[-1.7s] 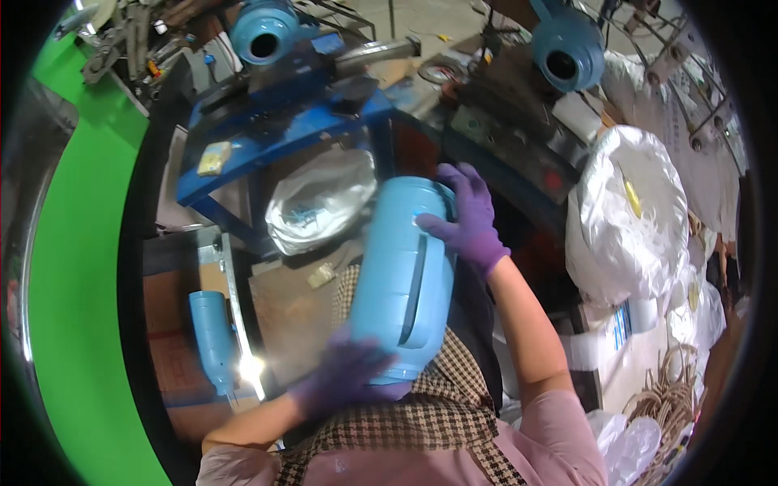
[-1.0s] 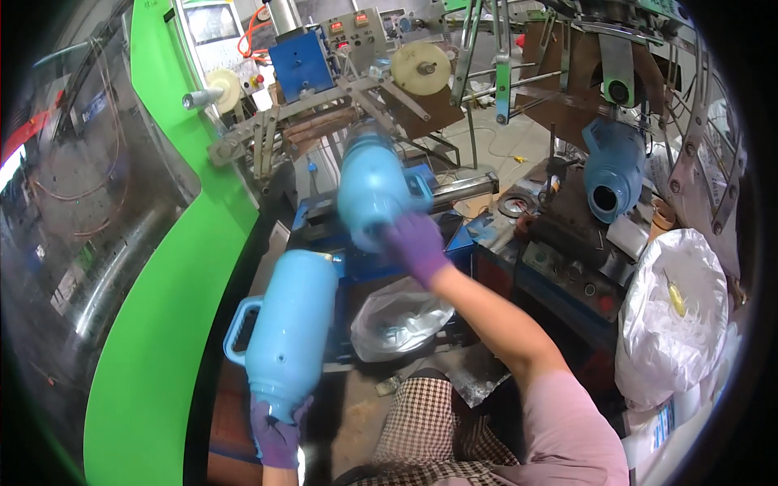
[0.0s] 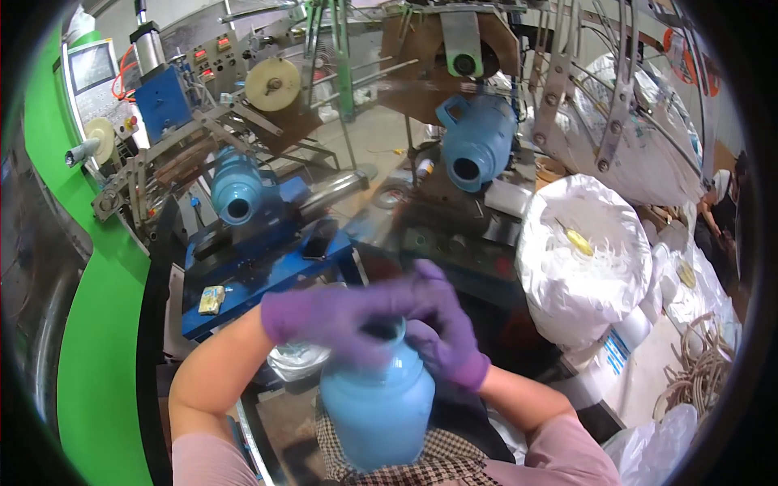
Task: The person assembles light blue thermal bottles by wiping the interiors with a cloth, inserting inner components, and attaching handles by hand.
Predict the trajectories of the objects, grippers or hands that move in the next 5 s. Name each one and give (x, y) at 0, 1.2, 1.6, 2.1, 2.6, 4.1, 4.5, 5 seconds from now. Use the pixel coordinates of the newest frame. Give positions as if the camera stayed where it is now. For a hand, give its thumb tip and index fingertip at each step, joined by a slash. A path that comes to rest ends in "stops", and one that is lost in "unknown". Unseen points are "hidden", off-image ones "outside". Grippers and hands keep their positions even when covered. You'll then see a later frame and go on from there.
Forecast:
light blue thermal bottle: (377, 399) (466, 143) stops
light blue thermal bottle: (478, 142) (443, 425) (453, 398) (395, 393) (383, 404) (334, 398) (420, 386) (539, 367)
beige curved handle: hidden hidden hidden hidden (718, 273) (298, 298) (405, 459) hidden
left hand: (395, 368)/(440, 297) (471, 190)/(460, 150) (513, 287)/(518, 232) (360, 301)/(367, 294) (335, 333)/(339, 321) (336, 353)/(338, 326) (297, 406)/(329, 404) (276, 440)/(280, 434)
right hand: (407, 333)/(408, 289) (496, 430)/(502, 409) (468, 381)/(480, 371) (681, 352)/(683, 345) (724, 326)/(716, 334) (414, 331)/(395, 328) (495, 307)/(480, 302) (629, 280)/(639, 267)

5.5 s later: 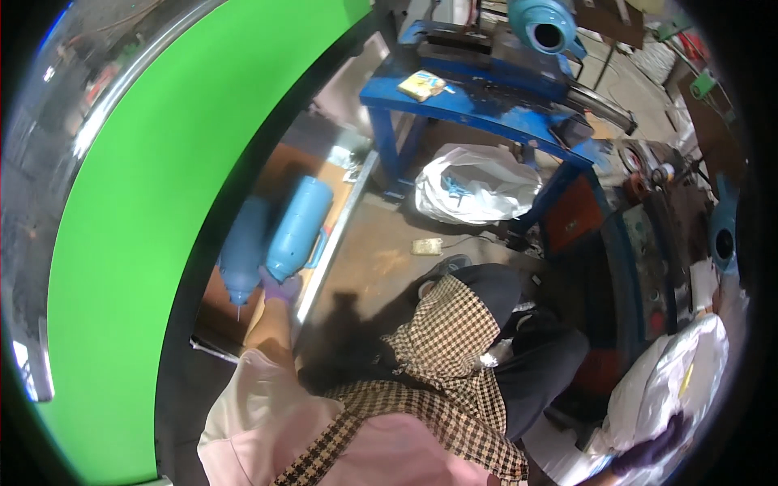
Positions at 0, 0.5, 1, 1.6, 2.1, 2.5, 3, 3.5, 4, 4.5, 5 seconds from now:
light blue thermal bottle: (541, 23) (541, 23) (541, 23) (541, 23) (541, 23) (541, 23) (541, 23) (541, 23) (553, 22) (605, 385) (570, 413)
light blue thermal bottle: (299, 228) (402, 236) (494, 272) (495, 178) (488, 250) (526, 261) (515, 252) (517, 230) (392, 171) (563, 35) (596, 20)
left hand: (261, 265)/(278, 263) (419, 267)/(413, 232) (493, 331)/(513, 315) (465, 180)/(430, 114) (455, 268)/(451, 210) (501, 295)/(516, 226) (507, 302)/(548, 264) (494, 298)/(526, 277) (299, 227)/(329, 225) (520, 57)/(528, 66) (582, 50)/(560, 57)

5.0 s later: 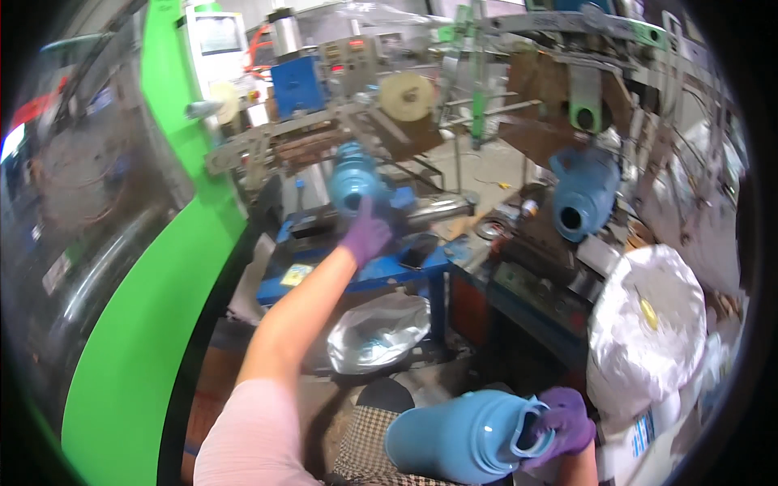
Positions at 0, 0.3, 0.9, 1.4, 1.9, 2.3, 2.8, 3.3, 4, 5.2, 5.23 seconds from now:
light blue thermal bottle: (468, 437) (448, 426) (367, 289) (578, 204) (560, 204) stops
light blue thermal bottle: (585, 192) (585, 192) (529, 330) (500, 452) (509, 441) (459, 398) (433, 416) (437, 417) (412, 403) hidden hidden
light blue thermal bottle: (355, 180) (341, 195) stops
left hand: (363, 204)/(360, 214) (430, 435)/(492, 389) (296, 324)/(287, 306) (564, 242)/(551, 216) (528, 416)/(556, 377) (472, 303)/(480, 300) (438, 327)/(444, 329) (421, 339)/(431, 329) (393, 366)/(413, 341) (343, 388)/(345, 386) (347, 387)/(349, 384)
right hand: (515, 457)/(528, 428) (478, 405)/(486, 341) (543, 393)/(560, 381) (513, 485)/(534, 468) (523, 411)/(528, 406) unknown

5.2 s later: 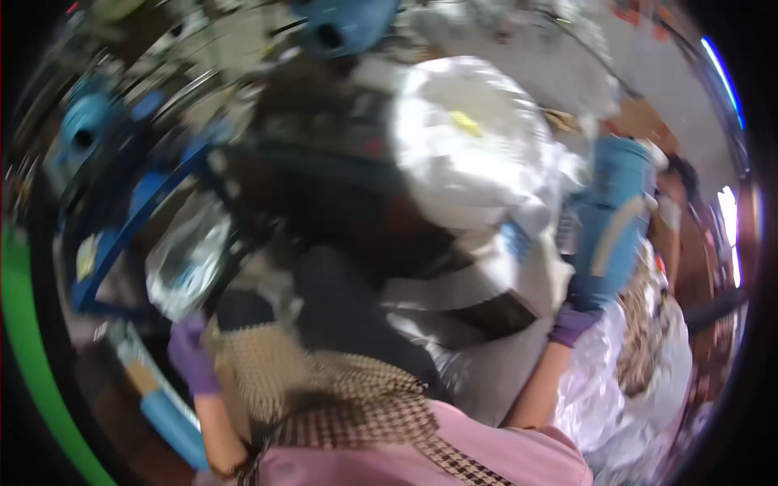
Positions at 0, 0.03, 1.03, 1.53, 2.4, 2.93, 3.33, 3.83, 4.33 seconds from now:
light blue thermal bottle: (610, 225) (621, 221) hidden hidden (624, 154) (624, 154) (624, 154) hidden hidden
light blue thermal bottle: (174, 428) (174, 428) (146, 409) (144, 370) (184, 308) (194, 355) (183, 320) (160, 333) (164, 324)
yellow-handled knife: (466, 123) (466, 123) (466, 123) (466, 123) (466, 123) (469, 136) (481, 104) (477, 190) (299, 324)
left hand: (193, 329)/(193, 324) (195, 325)/(196, 320) (158, 441)/(162, 441) (239, 368)/(208, 324) (282, 353)/(289, 321) (228, 357)/(202, 336) (235, 337)/(203, 311) (243, 332)/(211, 311) (270, 336)/(260, 307)
right hand: (590, 294)/(575, 275) (592, 286)/(579, 269) (332, 301)/(304, 291) (249, 376)/(222, 356) (271, 343)/(268, 340) (445, 136)/(444, 118) (481, 115)/(486, 102) (479, 192)/(468, 174) (302, 313)/(308, 311)

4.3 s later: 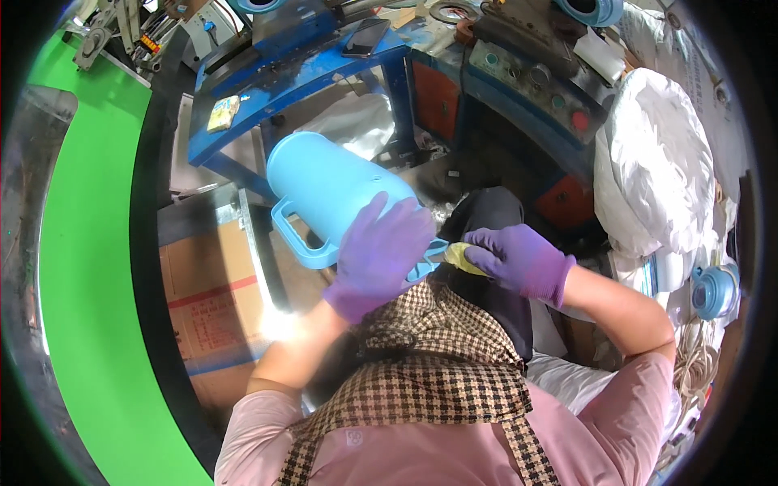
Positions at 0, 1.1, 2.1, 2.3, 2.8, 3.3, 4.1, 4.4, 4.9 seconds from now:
light blue thermal bottle: (343, 200) (360, 110) (315, 178) (307, 180) (302, 183) (310, 177) (437, 216) stops
yellow-handled knife: (463, 258) (696, 174) (672, 169) stops
blue and white barcode sticker: hidden hidden hidden hidden hidden hidden (640, 288) (638, 267) (460, 178)
left hand: (421, 257)/(429, 223) (326, 160)/(293, 124) (408, 214)/(412, 171) (406, 214)/(416, 173) (408, 209)/(401, 159) (421, 213)/(426, 168) (442, 327)/(441, 318) (446, 317)/(445, 306) (454, 312)/(477, 302)
right hand: (468, 248)/(470, 249) (681, 187)/(686, 173) (405, 221)/(398, 219) (407, 235)/(400, 225) (418, 248)/(406, 231) (421, 222)/(406, 214) (637, 290)/(642, 289) (631, 265)/(635, 261) (466, 174)/(470, 173)

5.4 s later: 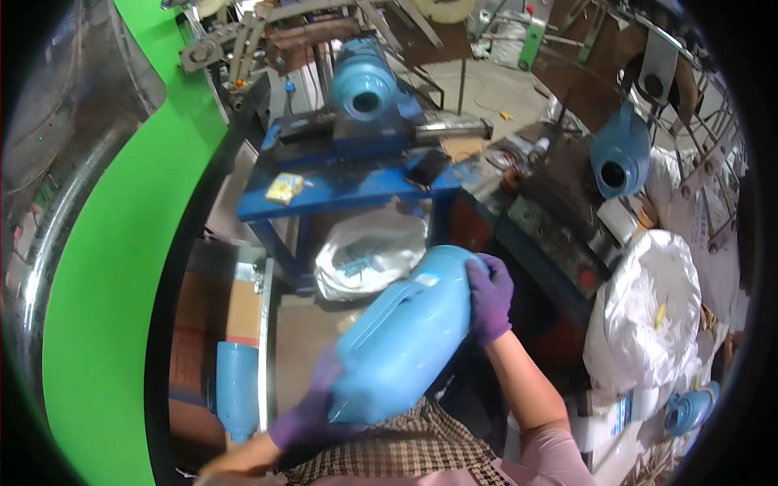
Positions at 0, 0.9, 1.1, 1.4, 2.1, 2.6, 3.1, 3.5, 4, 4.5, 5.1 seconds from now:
light blue thermal bottle: (620, 154) (620, 154) (620, 154) (620, 154) (629, 166) (496, 425) (520, 408) (494, 352) (433, 355) (457, 375) (442, 365)
light blue thermal bottle: (363, 81) (504, 391) (491, 389) (501, 374) (416, 274) (615, 177) (620, 157) stops
light blue thermal bottle: (407, 337) (392, 101) (377, 71) (355, 95) stops
beige curved handle: hidden hidden hidden hidden hidden hidden hidden hidden hidden (648, 253) (477, 228)
left hand: (365, 422)/(355, 369) (367, 150)/(371, 105) (391, 110)/(396, 89) (423, 139)/(433, 94) (299, 266)/(305, 248) (578, 209)/(558, 181) (612, 315)/(630, 271) (556, 294)/(554, 275) (456, 259)/(455, 253) (466, 265)/(492, 278) (413, 274)/(449, 253)
right hand: (464, 264)/(474, 249) (563, 384)/(571, 378) (542, 384)/(554, 374) (540, 348)/(547, 337) (610, 227)/(613, 223) (532, 451)/(553, 439) (526, 418)/(542, 406) (635, 452)/(652, 438) unknown

